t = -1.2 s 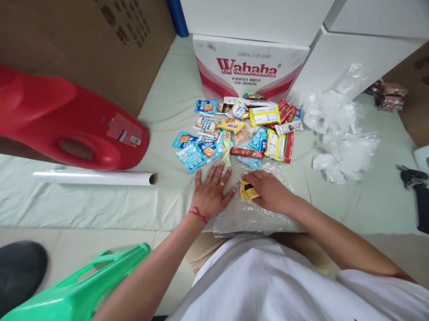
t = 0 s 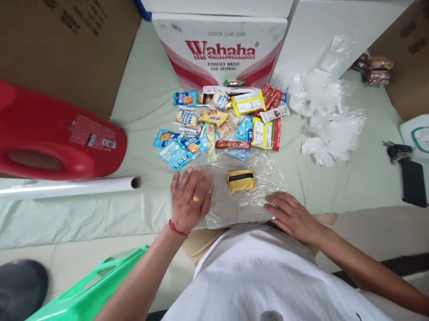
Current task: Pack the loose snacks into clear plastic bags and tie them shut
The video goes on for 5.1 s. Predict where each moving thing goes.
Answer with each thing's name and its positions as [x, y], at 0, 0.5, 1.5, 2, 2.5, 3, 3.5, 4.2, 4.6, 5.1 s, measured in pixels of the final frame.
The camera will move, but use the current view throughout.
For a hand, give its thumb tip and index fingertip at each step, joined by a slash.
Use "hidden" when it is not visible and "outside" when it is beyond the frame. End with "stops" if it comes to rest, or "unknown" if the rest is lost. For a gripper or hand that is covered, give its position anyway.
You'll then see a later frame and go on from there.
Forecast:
clear plastic wrap: [245, 192] [241, 191] [240, 177] [237, 175] [234, 179] [241, 174] [243, 175] [254, 183] stops
left hand: [208, 193]/[211, 176] [215, 228]/[217, 198] [207, 180]/[206, 190] [211, 176]/[199, 163] [211, 174]/[210, 161] [201, 165]/[197, 163] [218, 176]/[217, 170] [243, 187]/[242, 170] stops
right hand: [273, 221]/[263, 211] [272, 185]/[267, 188] [260, 158]/[267, 162] [226, 154]/[226, 153] [231, 189]/[226, 189] [231, 201]/[229, 197] [245, 195]/[232, 186] [261, 181]/[265, 181] [268, 171]/[265, 173] [274, 189]/[273, 189]

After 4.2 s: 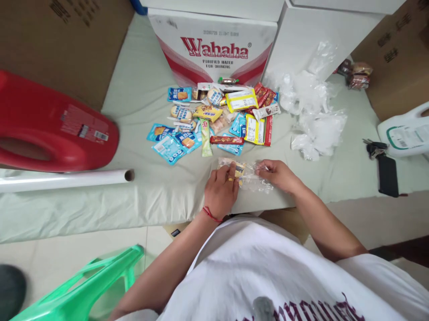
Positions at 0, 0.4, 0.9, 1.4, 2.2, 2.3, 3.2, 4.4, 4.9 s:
yellow and black snack packet: [238, 173] [238, 174] [235, 173] [237, 173] [234, 168] [236, 167] [251, 165] hidden [355, 78]
clear plastic wrap: [247, 177] [246, 177] [249, 178] [247, 173] [236, 166] [236, 165] [251, 165] hidden [355, 78]
left hand: [237, 179]/[236, 163] [236, 179]/[235, 163] [235, 179]/[235, 164] [235, 182]/[240, 169] [222, 178]/[231, 173] [229, 178]/[239, 169] [252, 166]/[244, 156] unknown
right hand: [254, 173]/[257, 174] [260, 164]/[258, 167] [266, 180]/[265, 181] [256, 171]/[261, 179] [227, 181]/[225, 170] [227, 187]/[224, 178] [261, 171]/[253, 163] unknown

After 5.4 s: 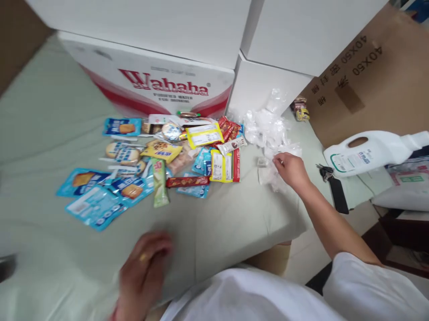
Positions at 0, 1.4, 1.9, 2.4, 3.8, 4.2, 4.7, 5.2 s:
clear plastic wrap: [273, 169] [216, 208] [210, 199] [212, 201] [219, 199] [222, 204] [229, 213] [229, 218]
left hand: [174, 240]/[179, 246] [208, 217]/[203, 206] [203, 212]/[197, 194] [204, 206]/[203, 200] unknown
right hand: [271, 160]/[271, 163] [251, 196]/[245, 190] [256, 162]/[263, 148] [217, 209]/[212, 206] [239, 203]/[242, 203] [234, 210]/[240, 196] [248, 193]/[252, 196] [244, 213]/[241, 210]

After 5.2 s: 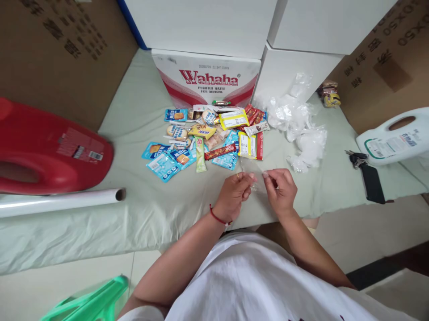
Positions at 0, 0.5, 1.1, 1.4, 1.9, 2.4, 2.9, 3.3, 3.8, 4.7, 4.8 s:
clear plastic wrap: [255, 177] [265, 176] [246, 187] [240, 193] [244, 192] [233, 187] [244, 189] [250, 190] [231, 195] [237, 194] [236, 196]
left hand: [259, 174]/[256, 182] [265, 181]/[261, 182] [214, 168]/[210, 172] [203, 175]/[203, 176] [206, 176]/[207, 176] [204, 175]/[201, 175] [212, 217]/[230, 206] [238, 218]/[220, 191] [203, 198]/[193, 193] [197, 192]/[193, 196] [198, 192]/[194, 196]
right hand: [267, 176]/[264, 174] [266, 187]/[262, 178] [276, 170]/[278, 176] [272, 174]/[273, 176] [223, 221]/[220, 211] [238, 197]/[230, 192] [235, 202]/[224, 192] [235, 200]/[222, 182] [241, 203]/[234, 183] [201, 216]/[199, 214] [199, 218]/[198, 214]

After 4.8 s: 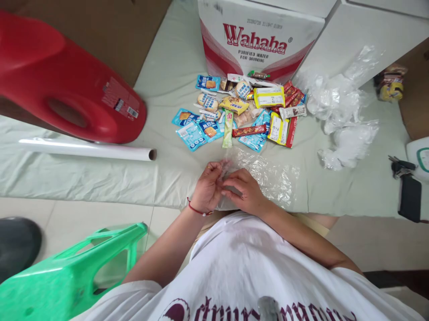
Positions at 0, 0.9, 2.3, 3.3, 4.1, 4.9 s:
clear plastic wrap: [261, 178] [262, 184] [264, 184] [245, 189] [254, 175] [252, 180]
left hand: [225, 166]/[219, 170] [215, 158]/[225, 168] [223, 174]/[221, 182] unknown
right hand: [222, 191]/[221, 188] [221, 188]/[225, 187] [220, 190]/[227, 179] [282, 170]/[285, 173] [285, 152]/[289, 147] [290, 176]/[293, 182]

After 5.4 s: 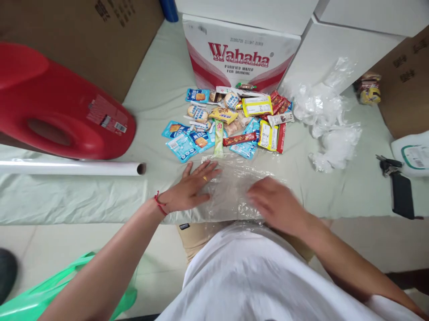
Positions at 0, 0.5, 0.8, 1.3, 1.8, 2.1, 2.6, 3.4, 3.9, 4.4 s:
clear plastic wrap: [238, 189] [250, 193] [255, 192] [249, 188] [240, 188] stops
yellow snack packet with white label: [268, 136] [268, 136] [268, 136] [266, 136] [271, 140] [256, 105] [265, 102] [236, 181] [232, 181] [231, 182]
yellow snack packet with white label: [257, 106] [257, 106] [257, 106] [257, 106] [257, 106] [251, 108] [261, 105] [234, 181] [230, 182] [229, 184]
left hand: [208, 193]/[221, 171] [217, 176]/[223, 170] [233, 171]/[231, 161] [236, 171]/[236, 158] [234, 170]/[236, 158] [234, 170]/[236, 158] [234, 169]/[236, 159] [197, 148]/[222, 145] [195, 145]/[219, 145] [195, 145]/[217, 146]
right hand: [254, 200]/[247, 199] [205, 245]/[196, 235] [213, 239]/[212, 229] [270, 141]/[278, 138] [271, 148]/[273, 131] [263, 116]/[256, 92] [263, 122]/[268, 97] [239, 194]/[237, 167] [231, 197]/[231, 166] [230, 197]/[228, 168]

